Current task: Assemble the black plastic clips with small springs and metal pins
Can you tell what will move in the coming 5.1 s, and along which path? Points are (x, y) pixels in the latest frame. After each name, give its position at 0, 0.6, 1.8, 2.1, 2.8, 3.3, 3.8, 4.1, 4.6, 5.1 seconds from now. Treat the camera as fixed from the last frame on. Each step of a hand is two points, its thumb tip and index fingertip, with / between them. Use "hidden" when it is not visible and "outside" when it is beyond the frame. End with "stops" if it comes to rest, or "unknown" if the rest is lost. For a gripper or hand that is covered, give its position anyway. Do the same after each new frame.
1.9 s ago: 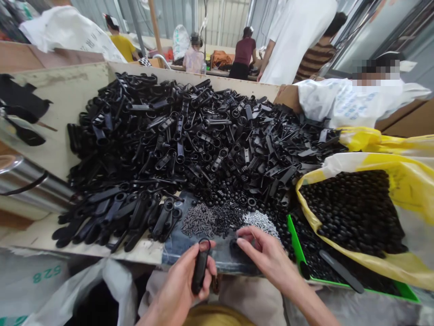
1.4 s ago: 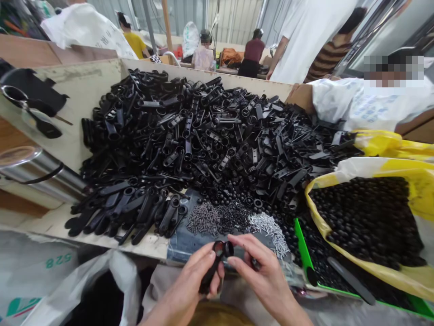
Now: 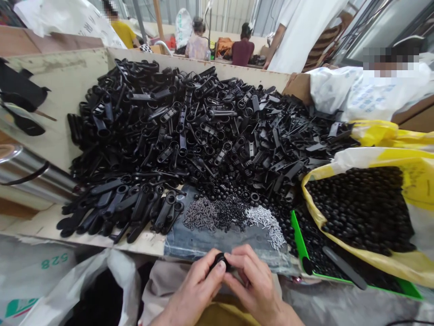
black plastic clip body with ring end: (217, 265) (212, 267) (205, 258) (205, 266) (189, 240) (204, 236) (196, 238) (194, 239) (218, 249) (208, 261)
thin metal pin tool: hidden (243, 250) (222, 238) hidden hidden hidden hidden hidden hidden hidden
right hand: (228, 270)/(224, 263) (226, 261)/(220, 258) (215, 252)/(209, 243) (214, 256)/(203, 248) (226, 245)/(220, 246) (252, 234)/(245, 237) (228, 230)/(225, 233) (228, 226)/(221, 227) (239, 233)/(234, 237) (238, 232)/(232, 237)

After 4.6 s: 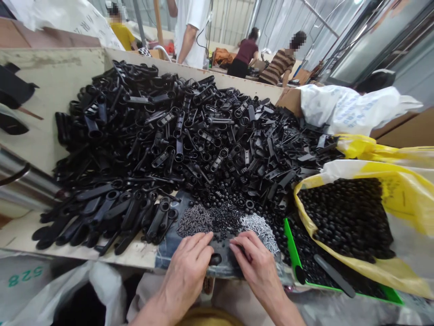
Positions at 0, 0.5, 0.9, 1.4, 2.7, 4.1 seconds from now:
black plastic clip body with ring end: (213, 260) (203, 273) (203, 270) (187, 253) (201, 261) (194, 250)
left hand: (196, 256)/(213, 256) (188, 264)/(207, 261) (194, 262)/(208, 261) (208, 247)/(203, 257) (218, 249)/(209, 257) (201, 246)/(200, 241)
right hand: (234, 242)/(229, 246) (233, 242)/(227, 246) (228, 242)/(223, 248) (214, 246)/(210, 252) (220, 256)/(217, 256) (215, 269)/(204, 246)

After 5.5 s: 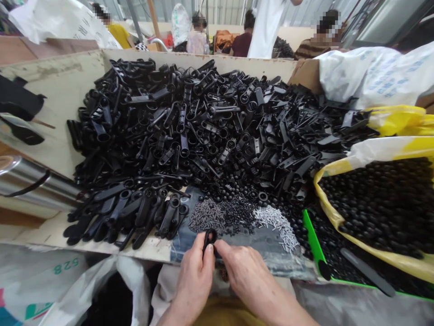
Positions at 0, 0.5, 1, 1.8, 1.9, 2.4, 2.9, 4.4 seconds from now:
black plastic clip body with ring end: (209, 243) hidden hidden (214, 238) (214, 238) (224, 251) (143, 227) hidden
thin metal pin tool: hidden hidden (260, 176) hidden hidden hidden hidden (277, 171)
flat black plastic clip lever: hidden hidden hidden (218, 241) (218, 240) (225, 253) hidden hidden
right hand: (228, 256)/(219, 258) (255, 256)/(251, 259) (263, 179)/(264, 182) (234, 264)/(219, 252) (232, 266)/(217, 254) (225, 250)/(228, 253) (196, 216)/(195, 214) (256, 191)/(259, 197)

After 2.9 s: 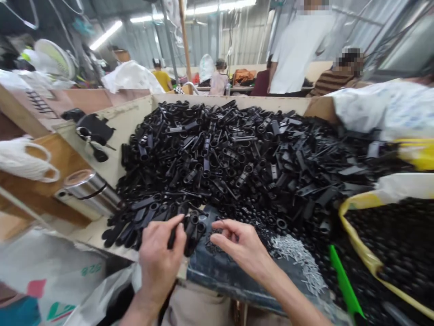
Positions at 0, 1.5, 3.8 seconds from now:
black plastic clip body with ring end: hidden (234, 247) (250, 293)
thin metal pin tool: hidden (297, 198) (275, 287)
left hand: (184, 229)/(187, 218) (242, 227)/(239, 232) (249, 299)/(252, 280)
right hand: (217, 233)/(215, 231) (275, 216)/(278, 223) (256, 292)/(249, 276)

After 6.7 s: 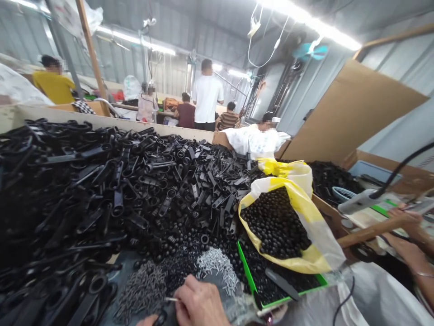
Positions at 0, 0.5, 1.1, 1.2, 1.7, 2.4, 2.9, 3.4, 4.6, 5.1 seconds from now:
black plastic clip body with ring end: outside (160, 321) outside outside outside outside outside outside outside outside
thin metal pin tool: (172, 299) (177, 299) (184, 299) (186, 299) (176, 302) (184, 307) hidden hidden hidden hidden
right hand: (177, 306)/(177, 306) (191, 300)/(183, 307) (175, 309)/(173, 325) (165, 314)/(165, 325) (157, 320)/outside (165, 321)/outside outside outside outside outside

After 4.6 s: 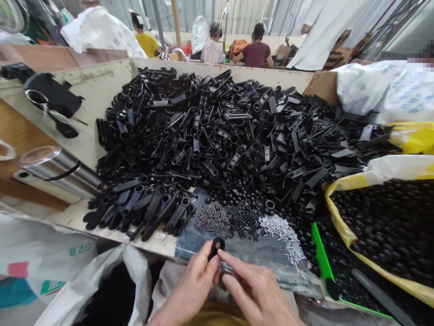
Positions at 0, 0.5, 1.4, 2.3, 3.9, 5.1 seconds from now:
black plastic clip body with ring end: (215, 251) (215, 251) (217, 250) (218, 248) (206, 224) (212, 217)
left hand: (220, 259)/(216, 245) (218, 259)/(217, 247) (222, 254)/(223, 256) (224, 252)/(224, 255) (215, 222)/(216, 221) (230, 220)/(213, 201)
right hand: (231, 278)/(220, 254) (235, 268)/(219, 262) (241, 276)/(226, 266) (233, 266)/(223, 269) (283, 220)/(278, 215) (232, 247)/(226, 228)

